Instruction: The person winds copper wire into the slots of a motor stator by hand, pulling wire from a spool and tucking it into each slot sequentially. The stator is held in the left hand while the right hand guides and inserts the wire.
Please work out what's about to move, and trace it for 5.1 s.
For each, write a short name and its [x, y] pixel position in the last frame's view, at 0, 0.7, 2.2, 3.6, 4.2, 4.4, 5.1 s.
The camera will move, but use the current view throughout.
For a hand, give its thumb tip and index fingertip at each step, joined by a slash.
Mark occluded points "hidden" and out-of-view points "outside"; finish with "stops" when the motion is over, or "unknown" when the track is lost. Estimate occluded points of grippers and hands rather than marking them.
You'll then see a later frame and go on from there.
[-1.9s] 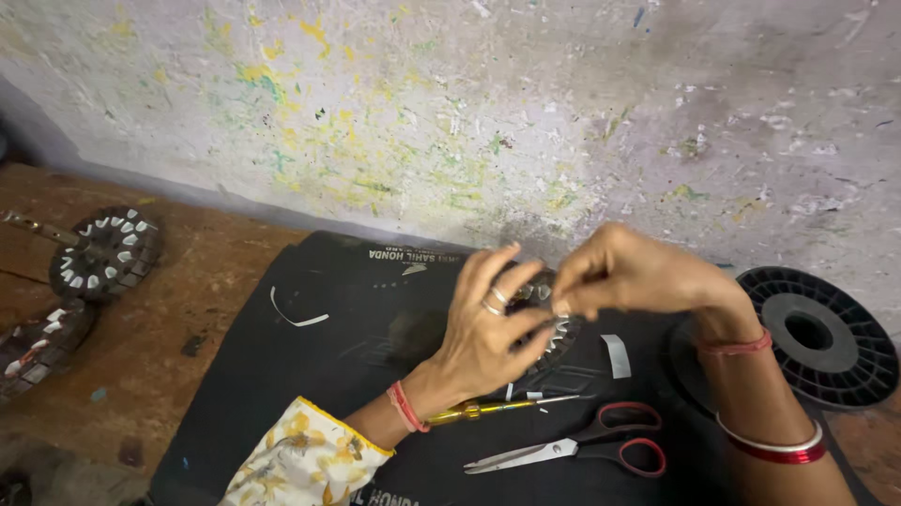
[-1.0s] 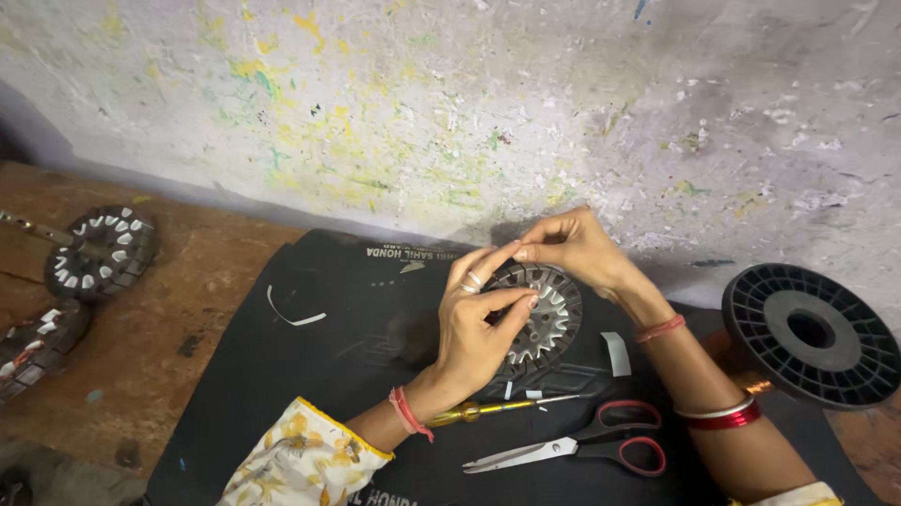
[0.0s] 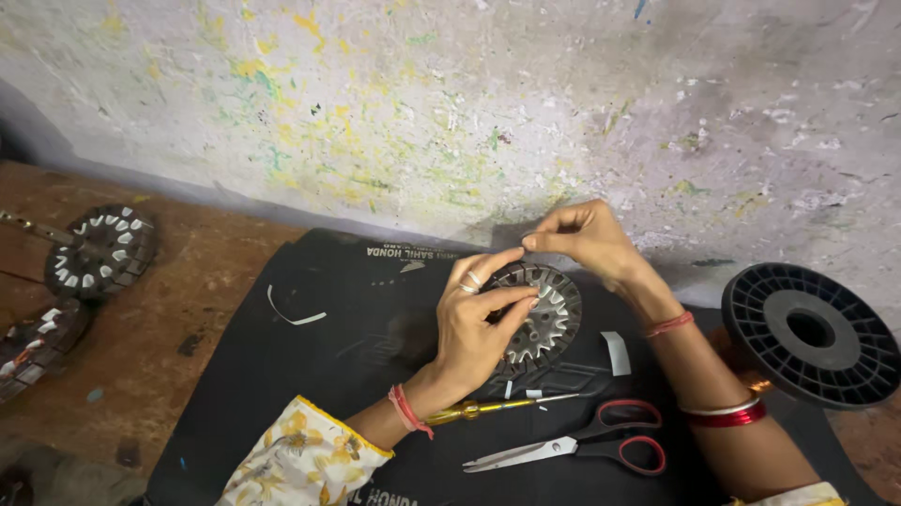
thin copper wire: [525, 249] [516, 265] hidden [551, 309] [549, 311] [530, 256] [519, 262]
left hand: [531, 301]/[534, 286] [526, 299]/[526, 275] [539, 289]/[511, 228] [532, 292]/[513, 254] [522, 311]/[542, 301] [517, 314]/[533, 298] [520, 317]/[525, 308]
right hand: [531, 244]/[533, 241] [525, 263]/[518, 263] [532, 287]/[538, 283] [558, 315]/[547, 309] [557, 317]/[550, 312] [539, 255]/[536, 252] [521, 260]/[514, 261]

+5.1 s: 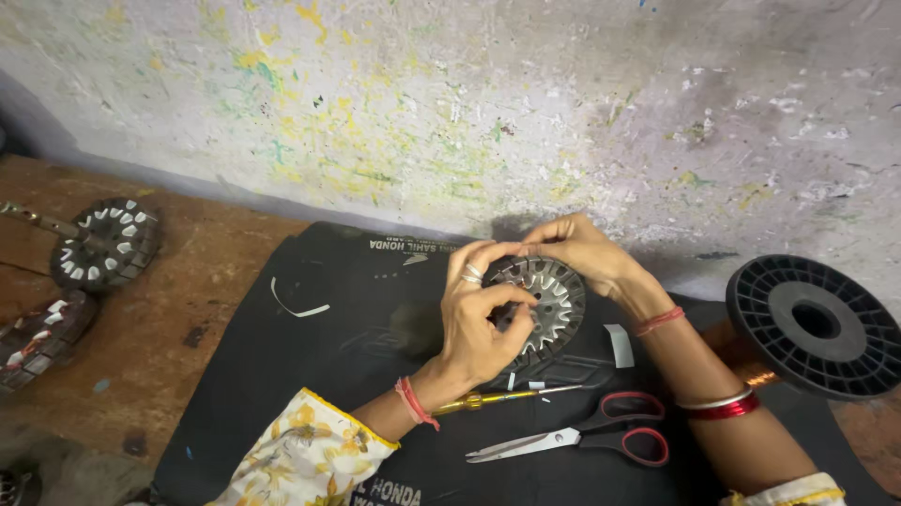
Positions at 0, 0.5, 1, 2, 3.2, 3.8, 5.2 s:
thin copper wire: [522, 254] hidden hidden [570, 311] [571, 321] [570, 316] hidden
left hand: [524, 310]/[530, 300] [530, 305]/[539, 286] [523, 285]/[503, 216] [495, 254]/[512, 244] [530, 278]/[518, 270] [531, 287]/[523, 282] [528, 293]/[530, 275]
right hand: [525, 252]/[518, 254] [534, 265]/[522, 260] [535, 270]/[530, 266] [578, 317]/[570, 308] [580, 326]/[568, 313] [579, 321]/[568, 313] [598, 362]/[560, 279]

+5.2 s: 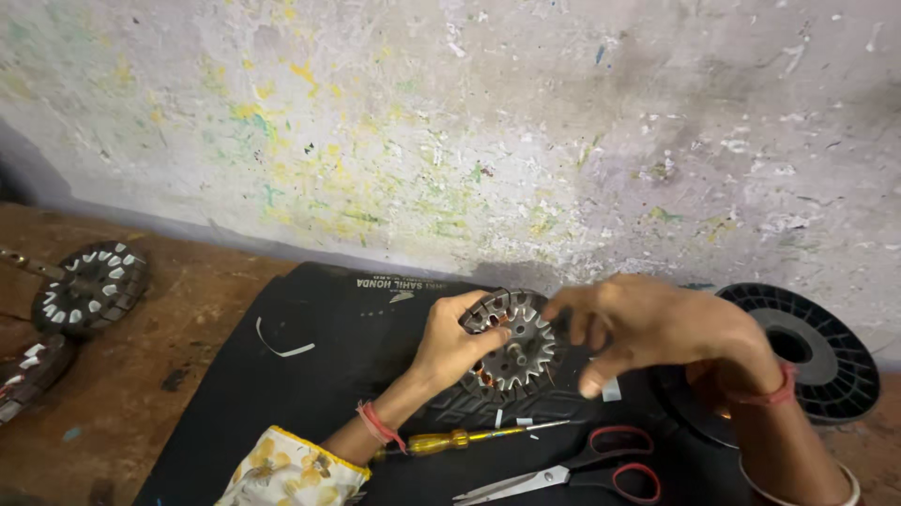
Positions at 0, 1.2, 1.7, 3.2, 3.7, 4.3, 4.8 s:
thin copper wire: hidden [539, 321] [543, 351] [531, 341] [508, 290] [503, 291] [497, 290]
left hand: [507, 333]/[509, 315] [509, 330]/[508, 318] [509, 329]/[504, 307] [512, 321]/[494, 269] [515, 323]/[488, 265] [515, 324]/[486, 255] [509, 322]/[502, 313]
right hand: [572, 400]/[535, 319] [550, 324]/[546, 317] [550, 352]/[538, 345] [546, 345]/[527, 334] [512, 287]/[505, 278] [507, 287]/[501, 282] [505, 285]/[494, 285]

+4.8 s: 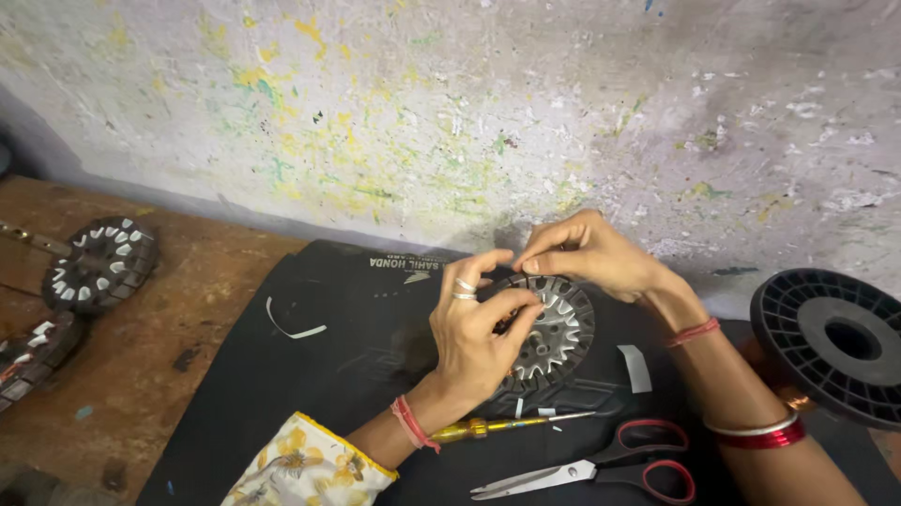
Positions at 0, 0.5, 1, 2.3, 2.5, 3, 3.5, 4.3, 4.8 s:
thin copper wire: [524, 271] [528, 265] [534, 266] [539, 260] [529, 257] [536, 244] [545, 255] [561, 274] [556, 274]
left hand: [539, 306]/[531, 296] [540, 308]/[531, 270] [537, 307]/[527, 262] [537, 313]/[538, 302] [538, 313]/[539, 303] [541, 315]/[539, 306] [538, 312]/[539, 303] [538, 308]/[509, 259] [546, 305]/[522, 260]
right hand: [533, 266]/[521, 265] [534, 260]/[523, 260] [539, 262]/[531, 269] [547, 250]/[537, 262] [535, 249]/[531, 256] [539, 235]/[541, 250] [530, 285]/[523, 283] [568, 285]/[564, 275] [570, 281]/[559, 271]

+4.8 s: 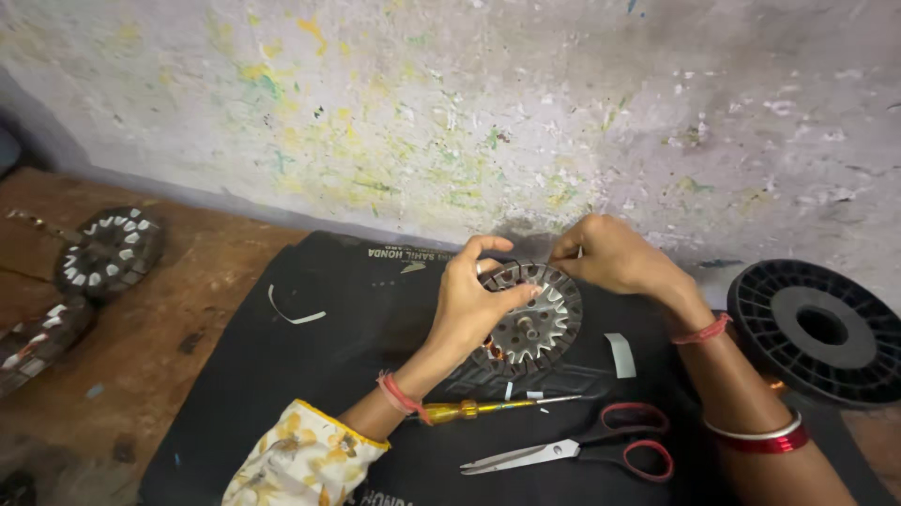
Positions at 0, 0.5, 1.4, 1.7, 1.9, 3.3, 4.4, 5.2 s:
thin copper wire: [548, 263] [546, 257] [552, 264] [552, 268] [552, 270] [515, 253] [516, 257] [531, 245]
left hand: [535, 291]/[513, 249] [535, 291]/[522, 262] [534, 290]/[512, 264] [532, 289]/[514, 266] [533, 289]/[515, 267] [519, 295]/[532, 287] [526, 291]/[518, 282] [522, 288]/[528, 273]
right hand: [560, 269]/[550, 261] [554, 256]/[548, 249] [558, 264]/[551, 255] [562, 270]/[551, 259] [563, 272]/[551, 261] [522, 250]/[517, 243] [525, 260]/[518, 257] [539, 276]/[530, 269]

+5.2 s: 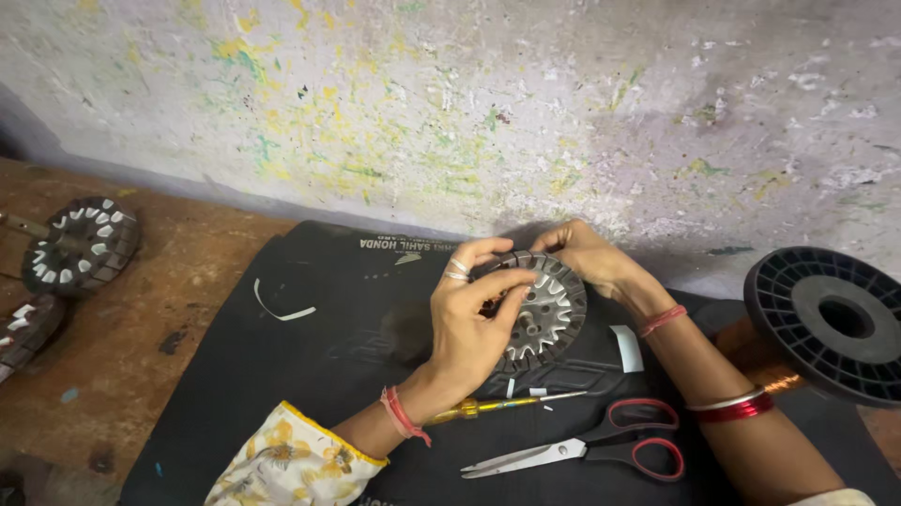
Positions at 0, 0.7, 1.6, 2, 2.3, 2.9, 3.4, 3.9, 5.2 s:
thin copper wire: [532, 241] [546, 230] [561, 273] [558, 314] [545, 321] [515, 240] [517, 240] [515, 247] hidden
left hand: [524, 289]/[530, 273] [526, 291]/[489, 234] [529, 292]/[511, 247] [523, 294]/[512, 249] [514, 301]/[531, 295] [520, 285]/[532, 271] [531, 288]/[532, 274] [536, 287]/[534, 274] [530, 300]/[509, 236]
right hand: [539, 273]/[530, 266] [556, 227]/[554, 223] [565, 277]/[562, 269] [562, 319]/[553, 311] [547, 327]/[534, 317] [518, 237]/[518, 235] [524, 237]/[520, 237] [523, 248]/[515, 254] [538, 266]/[530, 269]

